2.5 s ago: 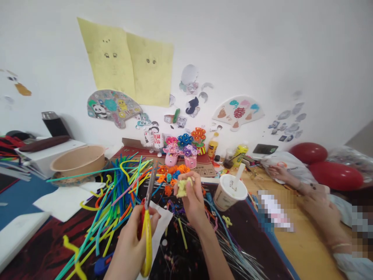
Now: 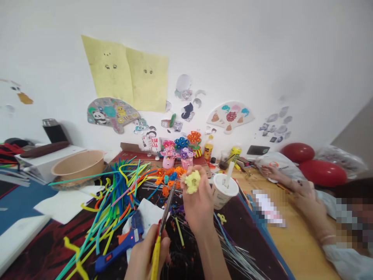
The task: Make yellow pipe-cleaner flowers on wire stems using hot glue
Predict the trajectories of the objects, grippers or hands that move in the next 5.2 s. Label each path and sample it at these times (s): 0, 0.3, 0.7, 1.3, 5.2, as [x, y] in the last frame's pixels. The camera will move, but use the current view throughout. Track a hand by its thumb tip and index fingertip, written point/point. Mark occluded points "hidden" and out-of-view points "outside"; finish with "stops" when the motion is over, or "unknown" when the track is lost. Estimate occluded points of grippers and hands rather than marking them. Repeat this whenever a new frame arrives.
scissors with red and yellow handles: [159, 236] [162, 234] [160, 236] [158, 239] [156, 218]
yellow pipe-cleaner flower: [192, 182] [191, 182] [189, 184] [187, 185] [183, 176]
left hand: [169, 231]/[167, 244] [170, 230]/[169, 242] [168, 231]/[169, 244] [166, 236]/[166, 245] [168, 215]/[169, 233]
right hand: [203, 174]/[196, 172] [201, 175]/[195, 172] [200, 176]/[193, 175] [198, 178]/[193, 177] [191, 165]/[180, 166]

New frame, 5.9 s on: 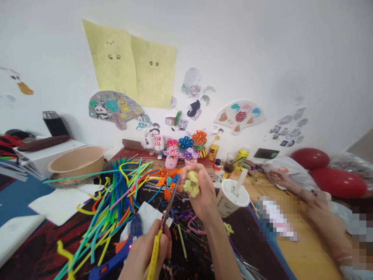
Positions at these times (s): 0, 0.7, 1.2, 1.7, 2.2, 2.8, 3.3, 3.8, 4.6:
scissors with red and yellow handles: [160, 232] [160, 232] [160, 232] [155, 225] [113, 207] stops
yellow pipe-cleaner flower: [192, 184] [192, 184] [192, 183] [191, 183] [191, 189] [175, 199] [173, 189] [179, 194] [178, 209]
left hand: [169, 230]/[169, 246] [165, 231]/[168, 236] [166, 233]/[166, 217] [165, 222]/[165, 241] [114, 209]/[109, 218] [164, 207]/[165, 206] [175, 204]/[173, 203] [181, 210]/[180, 210] [182, 220]/[178, 218]
right hand: [200, 171]/[189, 172] [200, 172]/[189, 174] [199, 171]/[188, 173] [200, 171]/[190, 170] [195, 169]/[177, 188] [177, 176]/[155, 188] [190, 185]/[176, 179] [184, 201]/[181, 184] [189, 219]/[183, 198]

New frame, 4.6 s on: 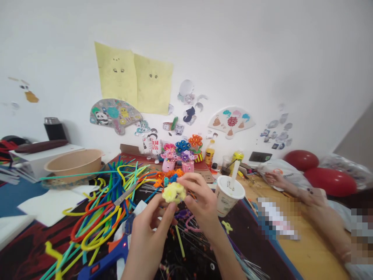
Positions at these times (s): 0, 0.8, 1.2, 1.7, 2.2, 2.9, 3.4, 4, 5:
yellow pipe-cleaner flower: [174, 193] [175, 191] [181, 183] [173, 187] [172, 188] [171, 190] stops
left hand: [177, 204]/[174, 206] [177, 204]/[174, 203] [171, 213]/[172, 209] [169, 218]/[168, 213] [169, 210]/[167, 205] [168, 211]/[167, 208] stops
right hand: [184, 198]/[178, 180] [174, 204]/[171, 195] [180, 186]/[179, 190] [172, 199]/[170, 193] [171, 204]/[169, 193] [171, 206]/[168, 194] stops

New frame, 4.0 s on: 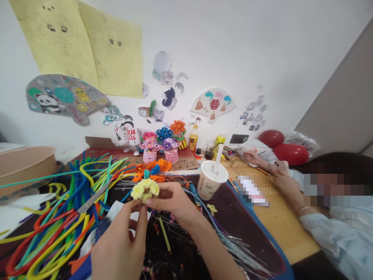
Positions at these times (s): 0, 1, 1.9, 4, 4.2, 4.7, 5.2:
yellow pipe-cleaner flower: [145, 190] [145, 191] [124, 194] [123, 210] [135, 204] [143, 204] [144, 214]
left hand: [144, 213]/[143, 210] [144, 214]/[144, 211] [136, 210]/[130, 215] [135, 232]/[132, 231] [138, 227]/[136, 230] [142, 222]/[141, 224] [143, 223]/[142, 213]
right hand: [144, 207]/[140, 196] [143, 210]/[139, 197] [170, 189]/[136, 192] [183, 167]/[155, 167] [160, 197]/[142, 184] [146, 230]/[139, 193] [149, 225]/[145, 195]

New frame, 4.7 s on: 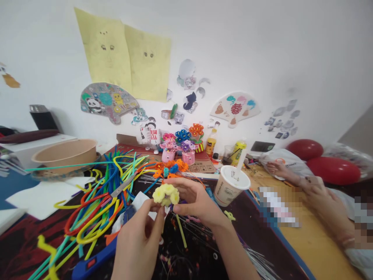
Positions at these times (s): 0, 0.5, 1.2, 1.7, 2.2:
yellow pipe-cleaner flower: [166, 195] [168, 203] [164, 196] [165, 192] [161, 190]
left hand: [165, 210]/[164, 213] [166, 212]/[165, 203] [167, 209]/[163, 216] [163, 204]/[162, 219] [165, 204]/[162, 212]
right hand: [172, 216]/[165, 183] [175, 212]/[171, 185] [180, 188]/[165, 184] [166, 205]/[162, 197] [165, 202]/[163, 200]

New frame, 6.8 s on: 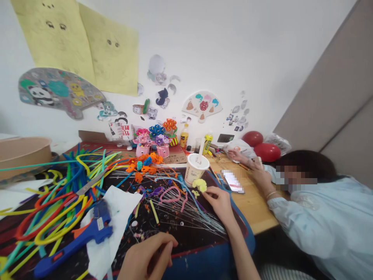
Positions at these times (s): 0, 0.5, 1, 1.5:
yellow pipe-cleaner flower: [199, 186] [198, 188] [201, 192] [164, 208]
right hand: [203, 192]/[203, 196] [198, 195]/[201, 199] [202, 205]/[203, 209] [170, 219]/[166, 222]

